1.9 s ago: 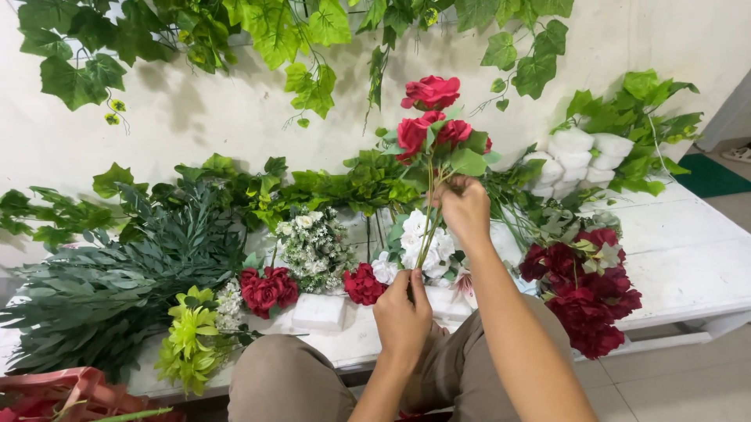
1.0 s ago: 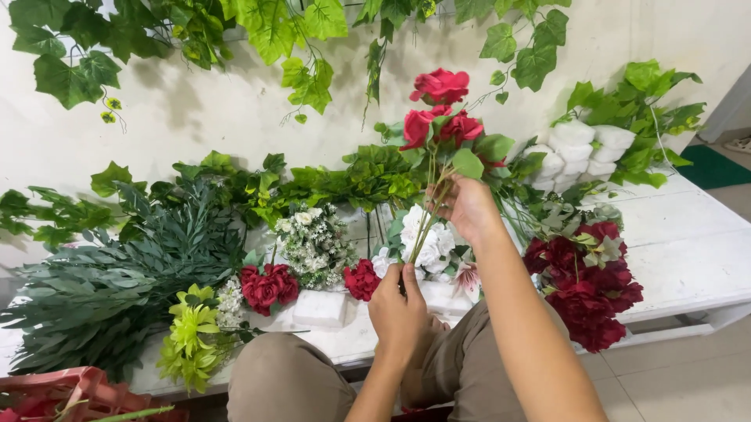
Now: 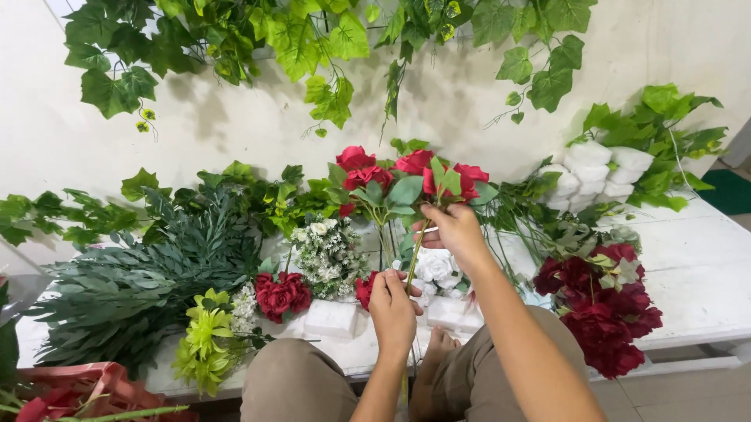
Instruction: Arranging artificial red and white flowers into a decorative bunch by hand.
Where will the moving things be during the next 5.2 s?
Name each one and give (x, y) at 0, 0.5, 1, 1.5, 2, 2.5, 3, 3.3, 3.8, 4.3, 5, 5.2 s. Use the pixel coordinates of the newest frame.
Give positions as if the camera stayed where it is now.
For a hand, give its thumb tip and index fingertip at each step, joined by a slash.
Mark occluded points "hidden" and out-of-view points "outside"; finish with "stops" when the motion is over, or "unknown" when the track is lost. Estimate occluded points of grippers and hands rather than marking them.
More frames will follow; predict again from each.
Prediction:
bunch of red roses: (408, 193) (422, 190) (416, 195) (396, 206) (379, 238) (378, 242) (382, 242) (401, 239) (429, 202) (446, 195) (420, 190) (460, 195)
left hand: (391, 274)/(407, 279) (410, 280)/(413, 281) (414, 280)/(409, 277) (397, 277)/(392, 264) (364, 267)/(378, 273) (375, 272)/(374, 281) (380, 282)/(387, 278) (392, 284)/(396, 277) (408, 287)/(407, 287) (421, 289)/(437, 315) (412, 286)/(426, 309) (422, 292)/(429, 315)
right hand: (427, 210)/(423, 215) (423, 211)/(418, 213) (414, 223)/(416, 225) (400, 236)/(398, 237) (385, 269)/(386, 269) (385, 272)/(393, 275) (388, 280)/(391, 269) (386, 273)/(399, 257) (408, 221)/(410, 224) (425, 212)/(435, 221) (398, 232)/(402, 230) (417, 215)/(412, 219)

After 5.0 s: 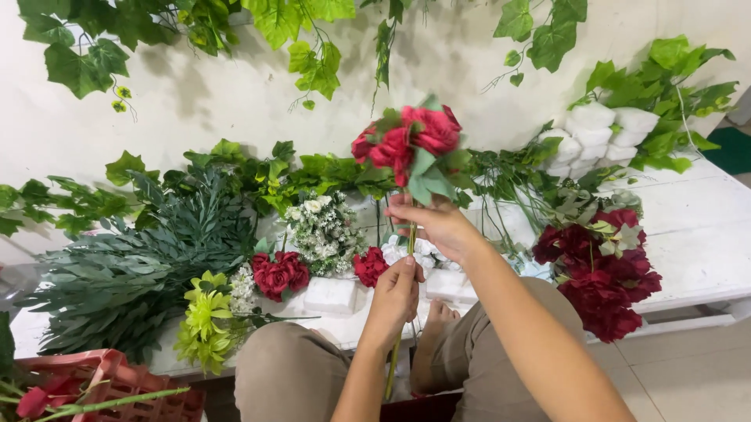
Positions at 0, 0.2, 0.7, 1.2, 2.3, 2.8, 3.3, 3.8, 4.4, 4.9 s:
bunch of red roses: (411, 158) (453, 162) (394, 158) (395, 158) (435, 157) (430, 159) (452, 153) (465, 154) (480, 134) (475, 141)
left hand: (406, 260)/(421, 281) (417, 265)/(424, 288) (389, 256)/(403, 261) (393, 257)/(407, 262) (405, 261)/(424, 280) (407, 261)/(425, 279) (416, 265)/(440, 293) (419, 264)/(422, 293) (440, 279)/(444, 311) (428, 280)/(421, 286)
right hand: (389, 204)/(393, 202) (409, 186)/(403, 190) (401, 200)/(402, 201) (398, 203)/(403, 204) (418, 174)/(414, 184) (411, 186)/(409, 202) (439, 168)/(442, 176) (426, 180)/(424, 185) (453, 159)/(473, 173) (437, 167)/(439, 172)

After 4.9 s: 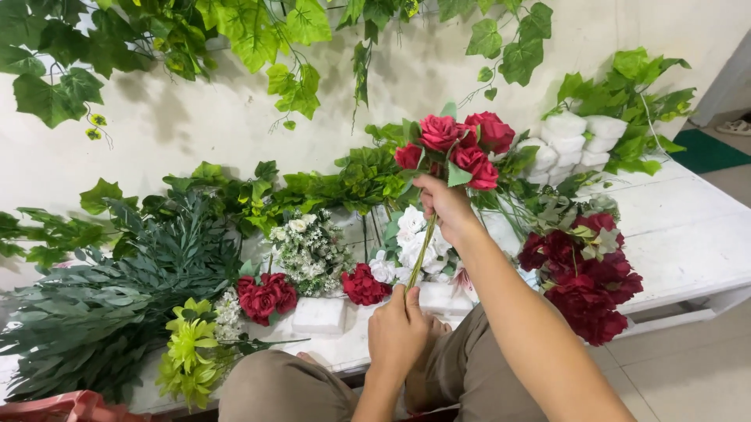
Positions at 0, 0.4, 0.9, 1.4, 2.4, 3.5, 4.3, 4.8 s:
bunch of red roses: (455, 158) (459, 161) (447, 166) (466, 162) (426, 169) (410, 152) (390, 202) (366, 223)
left hand: (416, 295)/(409, 302) (429, 301)/(453, 314) (424, 295)/(428, 322) (419, 296)/(447, 329) (419, 298)/(428, 298) (399, 288)/(411, 305) (350, 217)/(316, 189) (380, 254)/(335, 217)
right hand: (420, 183)/(422, 188) (447, 181)/(467, 199) (422, 192)/(431, 202) (439, 183)/(460, 197) (411, 200)/(404, 203) (399, 190)/(387, 194) (393, 235)/(392, 220) (394, 240)/(394, 233)

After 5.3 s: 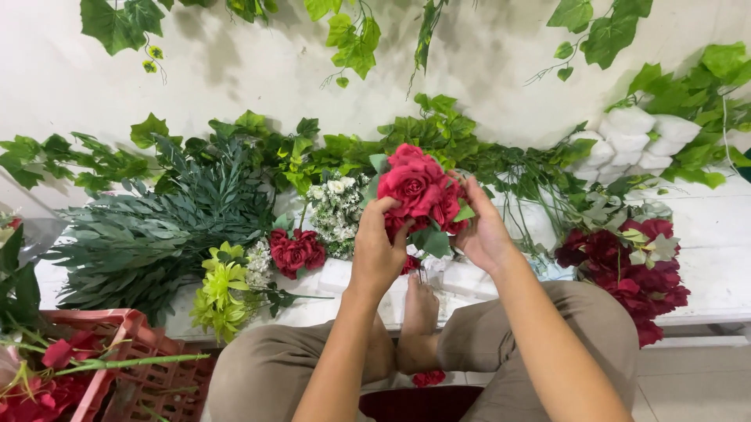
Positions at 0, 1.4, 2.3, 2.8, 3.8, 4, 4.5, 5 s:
bunch of red roses: (419, 197) (379, 223) (210, 194) (222, 175) (223, 186) (191, 178) outside outside
red hydrangea flower: (41, 396) (41, 396) (41, 396) (41, 396) (41, 396) (41, 396) (41, 396) (65, 378)
left hand: (414, 219)/(399, 200) (393, 247)/(386, 219) (259, 224)/(240, 221) (253, 207)/(246, 200) (259, 218)/(239, 212) (250, 214)/(228, 207) (124, 287)/(104, 267) outside
right hand: (472, 176)/(455, 172) (411, 237)/(423, 193) (267, 245)/(280, 225) (271, 221)/(286, 200) (273, 227)/(288, 206) (257, 223)/(273, 197) (139, 292)/(129, 258) outside

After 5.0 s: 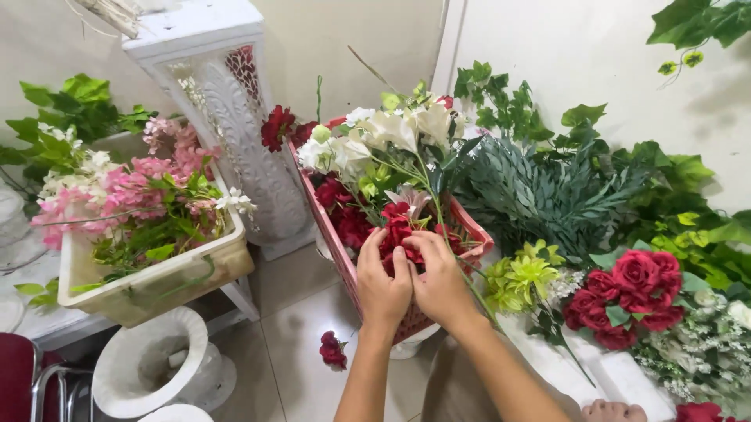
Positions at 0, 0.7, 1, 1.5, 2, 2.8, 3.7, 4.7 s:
bunch of white roses: (361, 123) (361, 123) (361, 123) (361, 123) (361, 123) (310, 141) (302, 119) (302, 107)
cream lily spray with long green stem: (405, 143) (405, 143) (405, 143) (405, 143) (405, 143) (405, 143) (366, 133) (403, 132)
red hydrangea flower: (399, 232) (414, 234) (406, 240) (369, 259) hidden hidden hidden hidden
left hand: (401, 249)/(389, 230) (386, 263)/(386, 241) (354, 257)/(351, 243) (384, 257)/(357, 231) (372, 277)/(371, 284) (359, 252)/(361, 247) (367, 256)/(360, 253) (371, 258)/(368, 264)
right hand: (408, 262)/(404, 239) (418, 255)/(429, 232) (415, 250)/(420, 240) (376, 286)/(367, 263) (386, 276)/(366, 270) (376, 263)/(377, 267) (424, 250)/(423, 221) (400, 240)/(416, 206)

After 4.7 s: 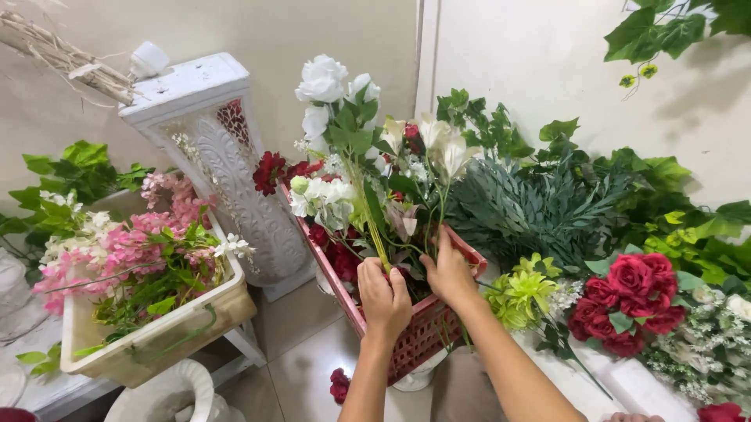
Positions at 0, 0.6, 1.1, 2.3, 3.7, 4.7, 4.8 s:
bunch of white roses: (344, 129) (385, 74) (563, 105) hidden outside outside outside
cream lily spray with long green stem: (432, 158) (439, 164) (442, 175) stops
left hand: (394, 266)/(391, 272) (422, 253)/(422, 258) (508, 279)/(513, 274) outside outside outside outside
right hand: (423, 257)/(440, 226) (431, 240)/(443, 231) (498, 247)/(489, 231) outside outside outside outside

